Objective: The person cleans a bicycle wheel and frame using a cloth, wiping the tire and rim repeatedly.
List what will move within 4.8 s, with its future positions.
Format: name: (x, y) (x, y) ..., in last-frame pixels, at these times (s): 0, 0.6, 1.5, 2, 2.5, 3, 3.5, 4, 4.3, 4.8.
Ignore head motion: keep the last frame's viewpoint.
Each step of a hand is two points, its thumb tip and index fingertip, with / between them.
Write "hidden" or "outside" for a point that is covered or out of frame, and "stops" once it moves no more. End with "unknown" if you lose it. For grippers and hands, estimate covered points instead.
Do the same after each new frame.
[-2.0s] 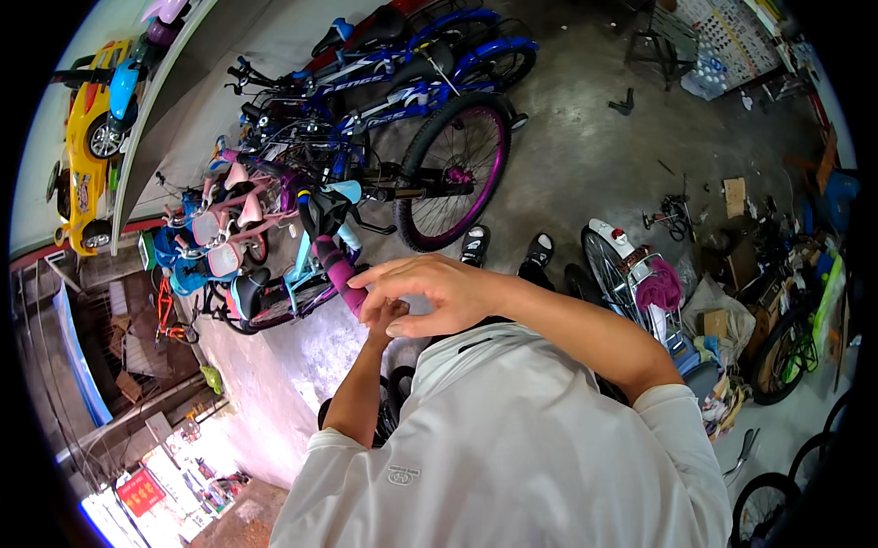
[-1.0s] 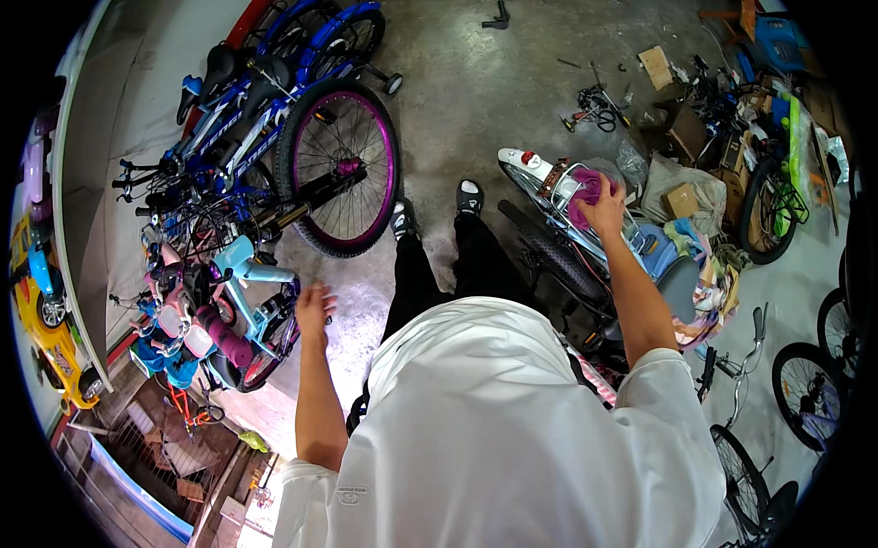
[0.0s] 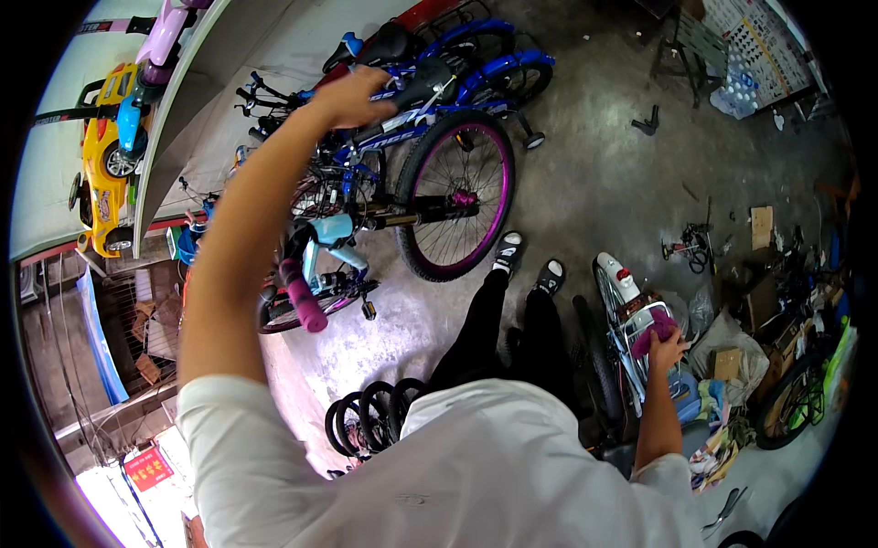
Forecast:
black and yellow T-handle hex wrench: (438, 95) (438, 95) (520, 97) (557, 231) (676, 230) (730, 224) stops
left hand: (385, 108)/(387, 74) (479, 112)/(468, 82) (498, 110)/(498, 105) (558, 231)/(555, 225) (687, 237)/(684, 224) (574, 207)/(570, 193) (619, 212)/(612, 203) (655, 247)/(662, 246) (657, 248)/(669, 244) (678, 243)/(676, 242)
right hand: (652, 333)/(672, 326) (653, 349)/(670, 346) (639, 348)/(658, 344) (630, 328)/(649, 325) (628, 327)/(644, 325) (632, 326)/(646, 326) (667, 350)/(676, 351) (667, 351)/(670, 354) stops

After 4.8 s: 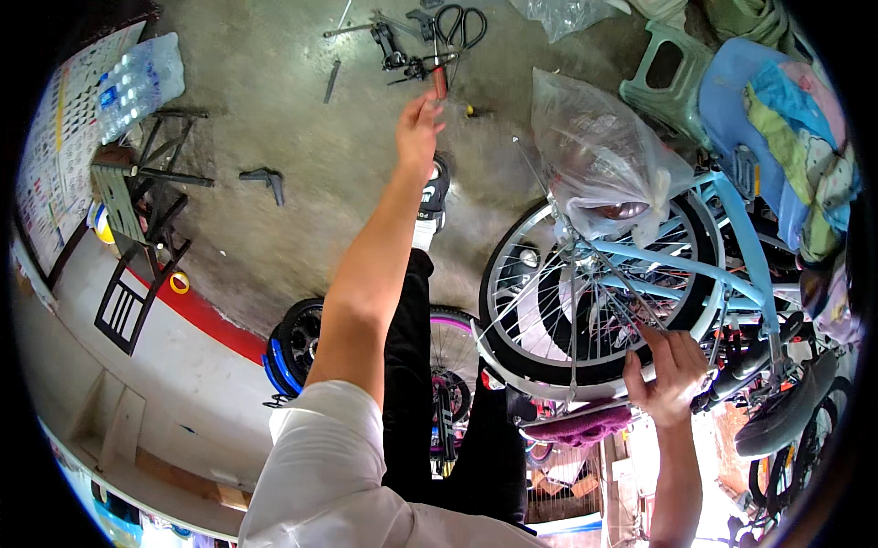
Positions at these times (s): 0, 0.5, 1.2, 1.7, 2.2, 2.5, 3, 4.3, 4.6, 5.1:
light blue mountain bike with purple rims: (460, 482) (460, 482) (460, 482) (460, 482) (453, 479) (450, 460) (449, 455) (466, 473) (462, 476) (456, 479)
black and yellow T-handle hex wrench: (468, 110) (454, 290) (380, 531) (424, 524) (455, 534) (456, 527) (466, 520) outside stops
left hand: (431, 101)/(432, 94) (334, 325)/(342, 285) (374, 532)/(366, 523) (463, 494)/(457, 484) (458, 506)/(457, 499) (430, 497)/(437, 484) (428, 492)/(435, 481) (437, 506)/(433, 498) stops
right hand: (635, 351)/(648, 332) (632, 308)/(645, 297) (384, 518)/(379, 491) (415, 531)/(413, 517) (452, 534)/(449, 520) (448, 535)/(444, 520) (459, 522)/(458, 506) outside/(426, 547) stops

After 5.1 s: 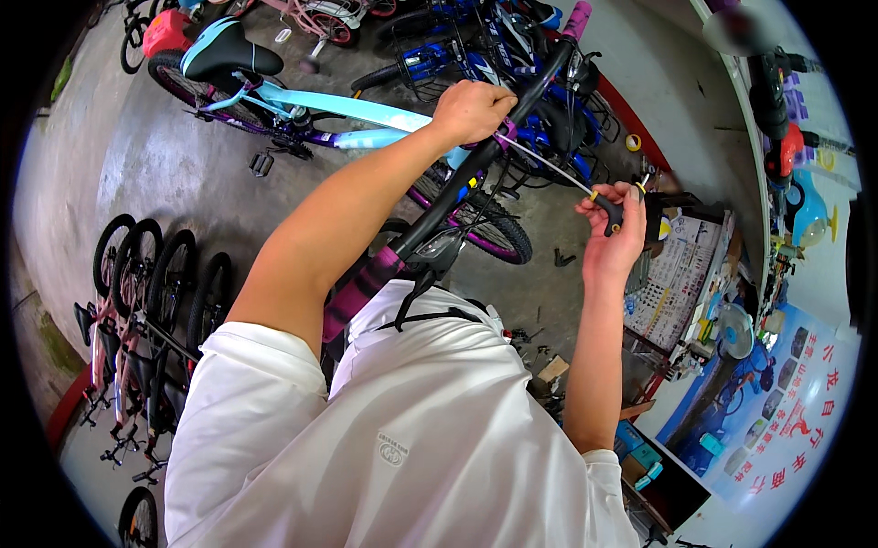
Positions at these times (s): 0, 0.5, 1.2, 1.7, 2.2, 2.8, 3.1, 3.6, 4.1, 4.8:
purple cloth: (513, 389) (513, 389) (513, 389) (513, 389) (513, 389) (513, 389) (513, 389) (513, 389) (505, 390) (486, 340)
light blue mountain bike with purple rims: (457, 151) (457, 155) (460, 158) (461, 156) (454, 157) (428, 131) (379, 81) (376, 60) (379, 72) (472, 136)
black and yellow T-handle hex wrench: (593, 195) (598, 185) (602, 185) (605, 183) (609, 177) (530, 391) (481, 417) hidden hidden hidden
left hand: (511, 101)/(510, 101) (512, 100)/(510, 100) (511, 100)/(510, 103) (514, 100)/(511, 99) (507, 101)/(504, 100) (434, 49)/(433, 44) outside outside outside (454, 70)/(450, 71)
right hand: (632, 192)/(614, 185) (634, 178)/(615, 175) (625, 178)/(621, 179) (627, 175)/(627, 180) (640, 166)/(627, 177) (526, 384)/(526, 388) (476, 413)/(480, 415) (459, 405)/(468, 405) (488, 390)/(495, 391) (479, 351)/(489, 338)

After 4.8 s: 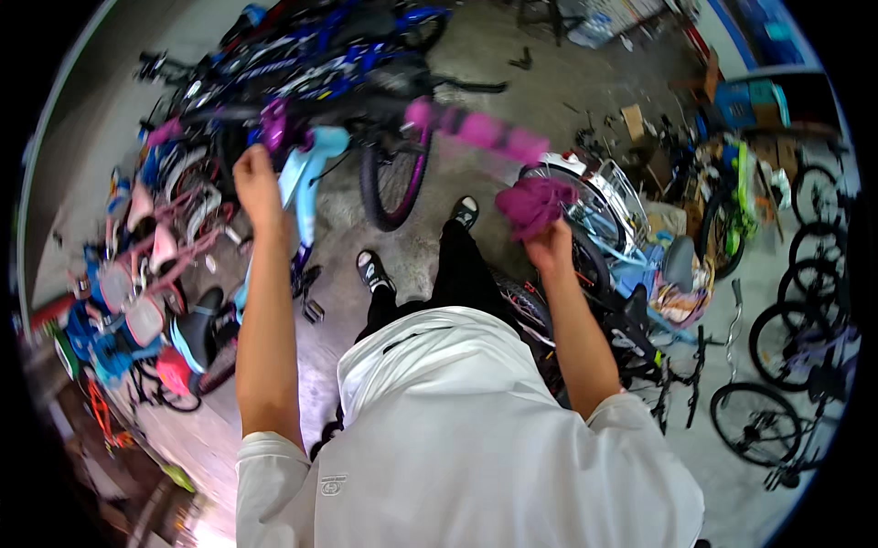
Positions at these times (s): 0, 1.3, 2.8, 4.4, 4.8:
purple cloth: (532, 204) (326, 292) (395, 247) (403, 269) (402, 261)
left hand: (253, 150)/(258, 149) (333, 291)/(336, 282) (385, 274)/(395, 260) (349, 243)/(350, 220) (349, 235)/(352, 213)
right hand: (549, 209)/(544, 191) (347, 312)/(352, 290) (400, 251)/(397, 245) (420, 269)/(412, 265) (418, 262)/(408, 258)

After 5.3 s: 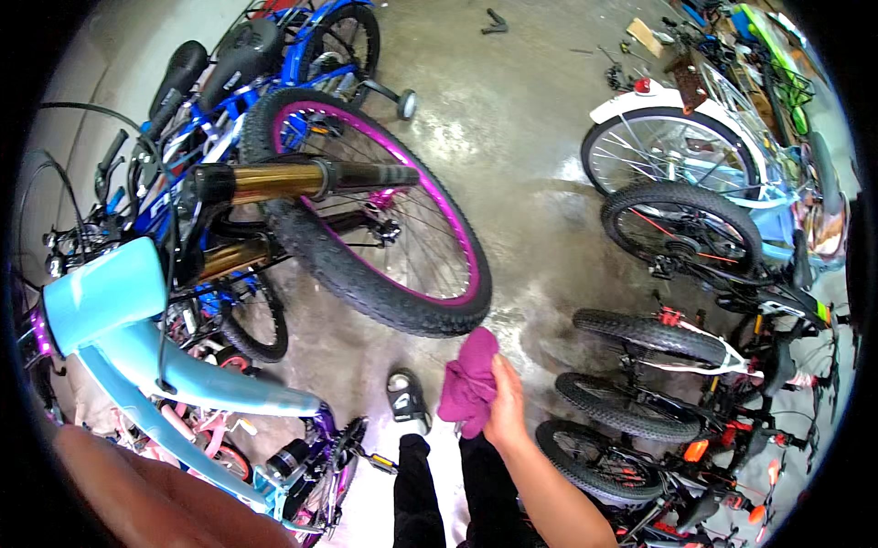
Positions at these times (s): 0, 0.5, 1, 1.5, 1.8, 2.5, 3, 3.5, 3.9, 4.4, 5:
purple cloth: (469, 382) (476, 350) (500, 347) (447, 334) (497, 362) (301, 281) (410, 352) (426, 374) (318, 260) (320, 277) (474, 419)
light blue mountain bike with purple rims: (107, 295) (107, 295) (113, 276) (127, 261) (138, 259) (144, 248) (142, 318) (145, 311) (151, 296) (141, 296) (126, 318)
left hand: (228, 534)/(175, 488) (320, 336)/(283, 285) (360, 284)/(376, 275) (371, 275)/(386, 273) (384, 287)/(374, 278) (320, 306)/(283, 285) (406, 370)/(401, 341) (421, 387)/(414, 363) (341, 295)/(319, 267) (348, 321)/(329, 299) (460, 440)/(449, 417)
right hand: (504, 358)/(488, 353) (471, 347)/(477, 333) (511, 350)/(507, 335) (457, 350)/(458, 340) (505, 353)/(510, 340) (398, 313)/(398, 248) (441, 358)/(435, 305) (439, 362)/(437, 306) (442, 364)/(444, 311) (439, 362)/(442, 310) (473, 425)/(472, 395)

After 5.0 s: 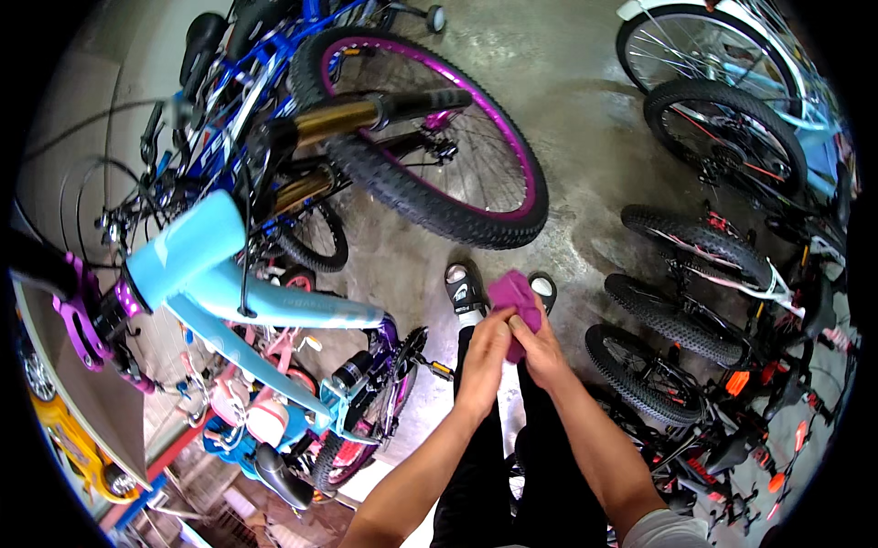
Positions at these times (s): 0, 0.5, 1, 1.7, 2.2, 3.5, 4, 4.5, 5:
purple cloth: (514, 307) (493, 279) (501, 255) (467, 250) (487, 243) (521, 281) (497, 242) (553, 265) (548, 215)
light blue mountain bike with purple rims: (187, 248) (164, 257) (159, 262) (146, 256) (136, 246) (136, 240) (153, 296) (144, 304) (133, 293)
left hand: (500, 326)/(492, 305) (448, 208)/(434, 193) (428, 190)/(424, 182) (399, 181)/(418, 178) (441, 195)/(440, 175) (421, 172)/(435, 158) (349, 176)/(386, 154) (401, 172)/(421, 171) (383, 172)/(404, 170)
right hand: (513, 312)/(514, 285) (516, 273)/(516, 270) (538, 229)/(532, 233) (469, 238)/(486, 241) (501, 237)/(516, 238) (542, 249)/(528, 253) (534, 203)/(505, 194) (563, 263)/(554, 252) (549, 200)/(563, 202)

